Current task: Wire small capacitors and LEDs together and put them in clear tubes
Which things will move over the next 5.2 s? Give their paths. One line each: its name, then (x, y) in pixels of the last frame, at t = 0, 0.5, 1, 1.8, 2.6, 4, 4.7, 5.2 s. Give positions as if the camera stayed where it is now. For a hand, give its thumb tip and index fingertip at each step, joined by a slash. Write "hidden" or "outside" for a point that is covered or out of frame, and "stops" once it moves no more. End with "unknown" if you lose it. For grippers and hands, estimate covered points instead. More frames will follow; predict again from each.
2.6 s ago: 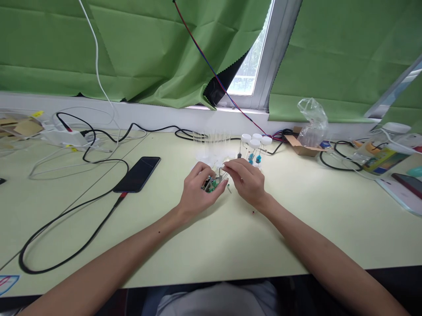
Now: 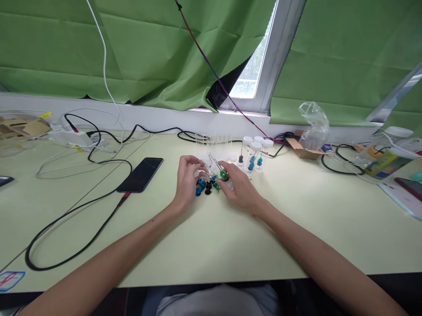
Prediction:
clear tube with white cap: (200, 173) (201, 172) (202, 173) (205, 176) (208, 177) (211, 179) stops
left hand: (201, 165)/(198, 163) (196, 163)/(197, 162) (197, 163)/(199, 163) (199, 165)/(202, 164) (201, 168)/(209, 168) (203, 168)/(213, 171) stops
right hand: (219, 181)/(217, 164) (218, 183)/(211, 166) (217, 184)/(209, 169) (218, 185)/(208, 174) stops

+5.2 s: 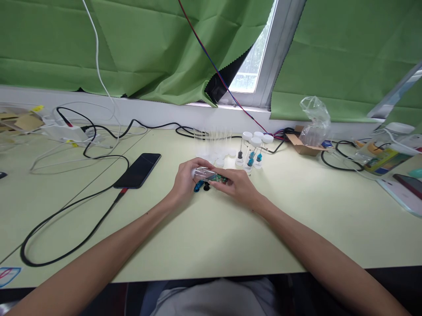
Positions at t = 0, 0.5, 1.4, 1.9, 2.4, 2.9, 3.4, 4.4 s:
clear tube with white cap: (210, 175) (210, 176) (211, 174) (212, 178) (211, 178) (212, 178) (212, 169) (220, 179)
left hand: (200, 165)/(211, 167) (201, 166)/(210, 169) (197, 157)/(204, 169) (193, 159)/(201, 173) (192, 161)/(198, 179) (193, 162)/(198, 178) (198, 153)/(205, 156) (225, 172)/(222, 175)
right hand: (213, 184)/(208, 172) (212, 184)/(207, 172) (211, 184)/(215, 177) (209, 186)/(217, 184) (209, 187)/(218, 185) (209, 187)/(217, 186) (213, 178)/(218, 177) (228, 167)/(227, 152)

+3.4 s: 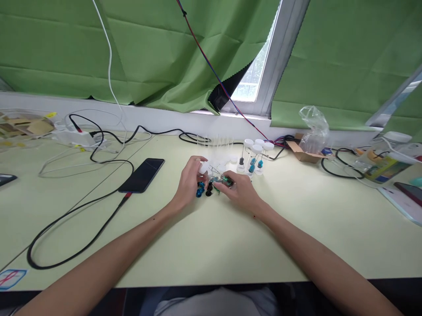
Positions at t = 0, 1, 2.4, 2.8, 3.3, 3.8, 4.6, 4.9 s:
clear tube with white cap: (215, 175) (223, 184) (240, 165) (237, 162) (238, 162) (237, 159) stops
green component with metal lead: (226, 181) (223, 191) hidden hidden (237, 169) (236, 166) stops
left hand: (202, 160)/(208, 162) (228, 178)/(224, 180) (226, 183)/(225, 182) (225, 183)/(226, 185) (225, 184)/(226, 186) (225, 184)/(226, 187) (206, 170)/(209, 168) (208, 173)/(211, 173)
right hand: (216, 183)/(221, 183) (231, 173)/(230, 158) (238, 164)/(242, 152) (237, 162)/(236, 151) (239, 159)/(239, 148) (241, 159)/(238, 147) (224, 179)/(221, 179) (223, 182)/(221, 181)

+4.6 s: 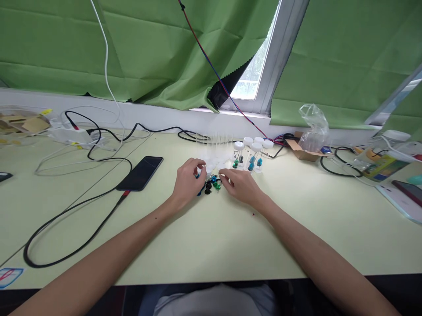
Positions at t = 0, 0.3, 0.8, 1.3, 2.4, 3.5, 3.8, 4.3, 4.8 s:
green component with metal lead: (217, 185) (217, 185) (217, 185) (218, 182) (218, 179) hidden hidden (214, 172) (214, 174)
left hand: (204, 168)/(207, 167) (207, 171)/(210, 171) (212, 178)/(215, 177) (214, 179)/(217, 179) (215, 185)/(221, 181) (216, 185)/(221, 184) (216, 183)/(220, 182) (217, 174)/(215, 173) (216, 176)/(215, 174)
right hand: (222, 177)/(220, 178) (222, 180)/(220, 179) (217, 188)/(221, 187) (219, 186)/(222, 188) (219, 183)/(221, 184) (219, 180)/(224, 186) (219, 180)/(222, 184) (229, 171)/(227, 171) (226, 182)/(225, 180)

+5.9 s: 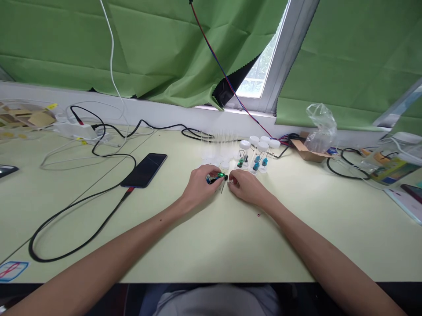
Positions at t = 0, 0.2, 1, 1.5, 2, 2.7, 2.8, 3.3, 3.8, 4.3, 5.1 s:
green component with metal lead: (221, 175) (221, 175) (221, 174) (221, 174) (221, 174) (223, 174) (222, 175) (223, 174) (220, 172) (222, 172) (217, 167)

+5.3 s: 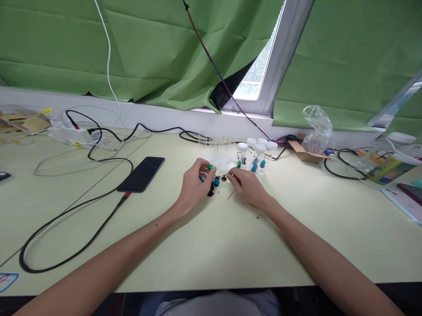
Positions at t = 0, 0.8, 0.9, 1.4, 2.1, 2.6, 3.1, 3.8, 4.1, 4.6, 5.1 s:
green component with metal lead: (211, 167) (212, 172) (212, 173) (213, 174) (216, 176) (219, 178) (223, 176) (223, 177) (219, 172) (212, 167) (213, 167)
left hand: (217, 168)/(211, 170) (211, 174)/(215, 173) (212, 175)/(215, 173) (212, 175)/(216, 173) (212, 177)/(219, 177) (216, 181)/(222, 180) (224, 180)/(225, 178) (224, 179)/(224, 179) (222, 174)/(221, 175) (215, 169)/(214, 168) (215, 171)/(215, 169)
right hand: (229, 175)/(228, 181) (227, 177)/(231, 185) (226, 178)/(230, 186) (225, 179)/(232, 188) (224, 179)/(233, 187) (227, 176)/(237, 186) (237, 168)/(239, 183) (232, 171)/(237, 184) (232, 171)/(230, 177) (230, 177)/(224, 174) (229, 181)/(221, 178)

